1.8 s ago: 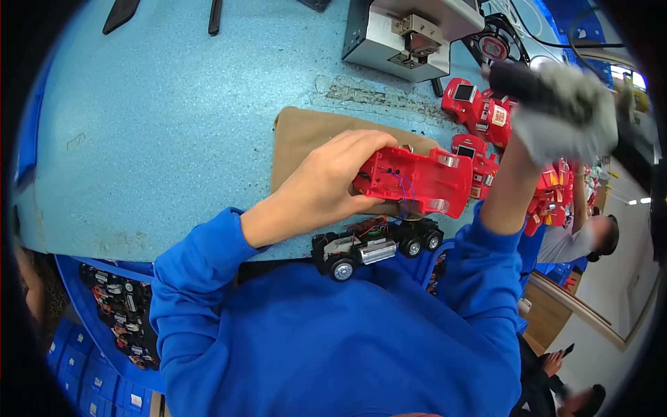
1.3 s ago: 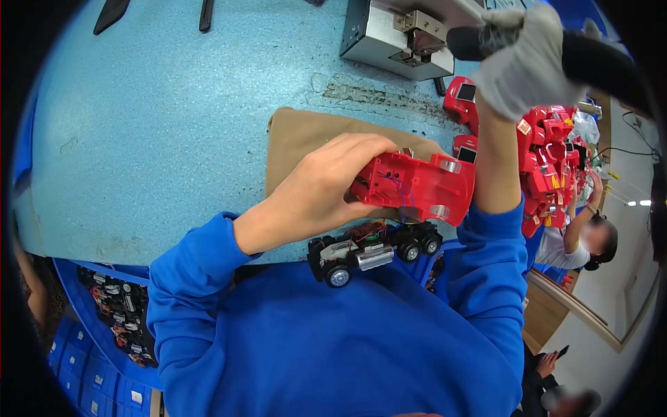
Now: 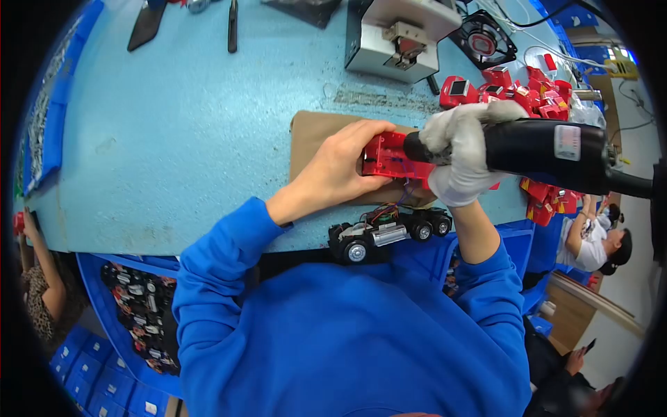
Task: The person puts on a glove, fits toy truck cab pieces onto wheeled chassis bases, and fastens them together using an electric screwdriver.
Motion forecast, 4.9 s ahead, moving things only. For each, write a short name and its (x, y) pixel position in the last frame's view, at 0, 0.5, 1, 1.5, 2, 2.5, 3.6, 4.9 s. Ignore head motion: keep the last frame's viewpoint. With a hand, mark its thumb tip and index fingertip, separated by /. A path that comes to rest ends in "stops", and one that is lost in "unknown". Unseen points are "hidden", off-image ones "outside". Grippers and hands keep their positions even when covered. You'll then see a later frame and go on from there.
black electric screwdriver: (505, 146) (481, 162) (453, 175) stops
red toy truck cab: (398, 158) (438, 172) (461, 258) (149, 174) (100, 164) (100, 164) (100, 164) hidden
black wheeled truck chassis: (388, 231) (388, 231) (380, 244) (202, 195) (139, 176) (139, 176) (139, 176) hidden
red toy truck cab: (473, 150) (473, 150) (473, 150) (473, 150) (481, 148) (437, 122) (427, 179) (427, 179)
black wheeled truck chassis: hidden hidden hidden hidden hidden hidden (457, 309) (441, 272)
left hand: (383, 175)/(393, 129) (380, 180)/(383, 129) (352, 238)/(415, 201) (167, 189)/(178, 170) (358, 191)/(411, 163) (466, 172)/(470, 144) (471, 260)/(520, 236) (400, 290)/(462, 268)
right hand: (456, 118)/(479, 102) (474, 170)/(487, 155) (401, 249)/(428, 236) (368, 257)/(370, 250) (489, 182)/(515, 171) (496, 267)/(498, 256) (465, 324)/(467, 311) (420, 279)/(463, 240)

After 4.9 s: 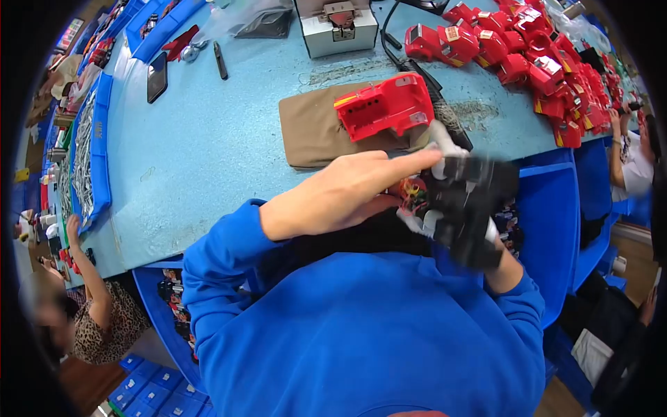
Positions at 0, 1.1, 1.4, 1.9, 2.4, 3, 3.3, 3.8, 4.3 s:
black electric screwdriver: (443, 112) (443, 112) (443, 112) (443, 112) (521, 41) outside outside (423, 51) (402, 64)
red toy truck cab: (384, 106) (384, 106) (381, 112) (393, 100) (406, 107) (410, 102) (408, 102) (409, 99) (411, 91)
black wheeled truck chassis: (453, 203) (392, 174) stops
left hand: (381, 208)/(432, 159) (357, 125)/(369, 110) (348, 125)/(359, 102) (355, 101)/(361, 95) (356, 107)/(355, 103) (352, 109)/(355, 101) (358, 103)/(356, 100) (372, 116)/(360, 101) (367, 112)/(360, 100)
right hand: (417, 204)/(430, 137) (434, 96)/(436, 74) (394, 98)/(401, 58) (431, 78)/(434, 64) (518, 10)/(507, 1) outside outside (430, 30)/outside (400, 44)/outside

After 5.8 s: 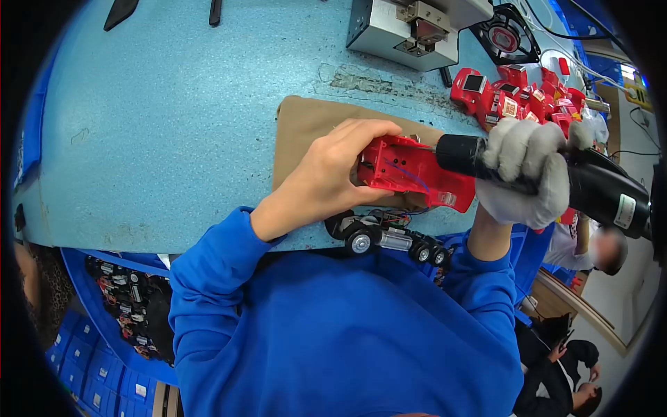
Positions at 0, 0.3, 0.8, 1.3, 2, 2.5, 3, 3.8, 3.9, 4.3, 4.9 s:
black electric screwdriver: (542, 175) (539, 171) (534, 174) (580, 231) (457, 182) stops
red toy truck cab: (417, 173) (412, 172) (398, 199) (423, 207) (381, 141) (182, 187) (60, 135) (37, 130) stops
black wheeled truck chassis: (390, 238) (390, 238) (390, 238) (390, 238) (390, 238) (281, 237) (101, 147) (59, 133) stops
red toy truck cab: (485, 97) (485, 97) (485, 97) (485, 97) (485, 97) (485, 97) (485, 97) (438, 50) (421, 80) (399, 141) (426, 167)
black wheeled truck chassis: hidden hidden hidden hidden hidden hidden hidden hidden hidden (422, 238) (484, 308)
left hand: (388, 188)/(399, 133) (388, 186)/(400, 132) (398, 195)/(410, 142) (392, 207)/(398, 145) (391, 196)/(397, 135) (267, 288)/(294, 253) (87, 163)/(98, 118) (487, 211)/(511, 167) (458, 180)/(489, 142) (404, 193)/(429, 135) (462, 280)/(511, 262)
right hand: (551, 163)/(591, 113) (551, 159)/(583, 107) (492, 147)/(518, 134) (621, 246)/(619, 225) (447, 252)/(477, 226) (311, 279)/(305, 282) (494, 193)/(513, 182) (523, 268)/(524, 258) (471, 251)/(470, 248) (424, 245)/(430, 242) (493, 352)/(502, 351)

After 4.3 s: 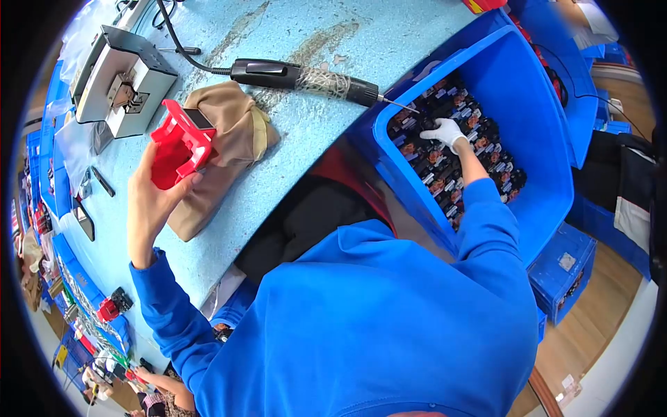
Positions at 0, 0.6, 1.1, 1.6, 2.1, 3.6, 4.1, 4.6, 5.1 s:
black electric screwdriver: (305, 80) (305, 80) (305, 80) (305, 80) (294, 61) (61, 137) hidden (97, 185) (91, 237)
black wheeled truck chassis: (427, 129) (485, 169) (309, 206) (241, 200) stops
left hand: (193, 178)/(163, 135) (297, 190)/(264, 115) (202, 275)/(193, 273) (131, 231)/(117, 218) (165, 171)/(164, 168) (167, 173)/(164, 167) (176, 170)/(169, 162) (182, 183)/(173, 167) (175, 184)/(170, 171)
right hand: (424, 136)/(433, 126) (537, 249)/(554, 241) (361, 266)/(356, 259) (292, 140)/(282, 186) (279, 89)/(269, 47) (38, 138)/(38, 131) unknown

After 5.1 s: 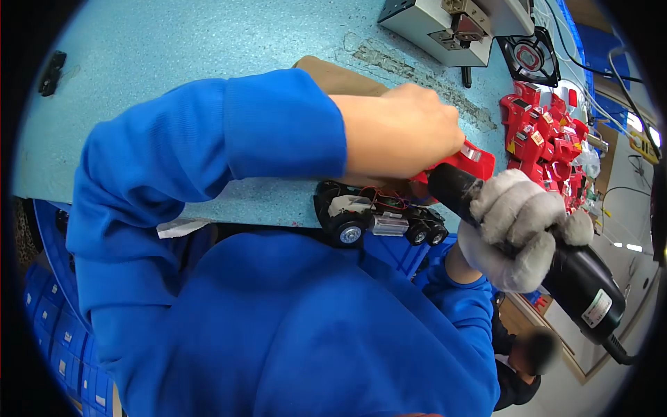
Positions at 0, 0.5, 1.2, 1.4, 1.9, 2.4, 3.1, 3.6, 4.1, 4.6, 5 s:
black electric screwdriver: (526, 238) (608, 198) (582, 184) (565, 171) (570, 171) (564, 188) (478, 167) (461, 178) stops
red toy truck cab: (464, 164) (440, 158) (443, 161) (442, 161) (435, 158) (421, 159) (440, 160) (195, 172) (62, 106) (45, 113) (44, 112)
black wheeled truck chassis: (381, 220) (381, 220) (381, 220) (381, 220) (381, 220) (381, 220) (381, 220) (285, 224) (110, 130) (99, 127) (95, 123)
pile of red truck cabs: (544, 141) (544, 141) (544, 141) (544, 141) (544, 141) (544, 141) (544, 141) (544, 141) (544, 141) (535, 160) (529, 160)
left hand: (404, 162)/(416, 148) (398, 168)/(423, 108) (396, 170)/(423, 113) (392, 167)/(424, 111) (392, 163)/(424, 112) (398, 166)/(424, 113) (393, 171)/(414, 115) (261, 277)/(282, 250) (69, 140)/(90, 90) (103, 144)/(99, 107) (160, 77)/(183, 30)
right hand: (542, 247)/(594, 219) (632, 197)/(634, 172) (618, 197)/(645, 148) (588, 174)/(614, 129) (545, 128)/(583, 136) (522, 143)/(563, 137) (472, 174)/(499, 164) (299, 267)/(296, 270) (540, 243)/(549, 245) (546, 242)/(540, 224) (543, 241)/(539, 221)

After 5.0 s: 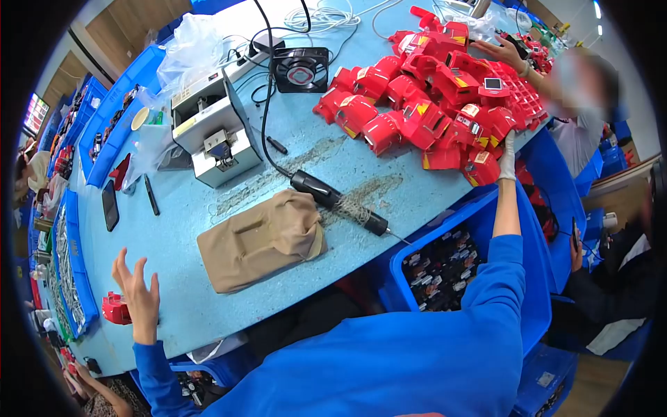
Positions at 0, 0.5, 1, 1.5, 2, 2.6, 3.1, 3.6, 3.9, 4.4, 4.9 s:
black wheeled truck chassis: hidden hidden hidden hidden hidden hidden (454, 296) (359, 321) (295, 288) (296, 278) (296, 278)
red toy truck cab: hidden hidden hidden hidden hidden hidden hidden hidden (359, 153) (359, 121) (250, 226)
pile of red truck cabs: (432, 102) (412, 115) (410, 108) (399, 128) stops
small black square fan: (300, 70) (300, 70) (302, 69) (275, 72) (274, 79) stops
left hand: (149, 279)/(142, 263) (213, 169)/(215, 153) (277, 58)/(275, 54) (250, 60)/(251, 60) (221, 79)/(220, 67) (187, 201)/(188, 190) (207, 236)/(210, 222) (296, 281)/(295, 273) (222, 280)/(226, 276) (213, 252)/(215, 246) (213, 267)/(216, 253)
right hand: (513, 132)/(495, 125) (475, 146)/(466, 139) (471, 164)/(459, 151) (492, 220)/(482, 205) (406, 287)/(425, 275) (421, 275)/(444, 280) (456, 289)/(455, 290) (345, 335)/(315, 316) (295, 287)/(260, 273) (347, 121)/(367, 108) (217, 233)/(243, 227)

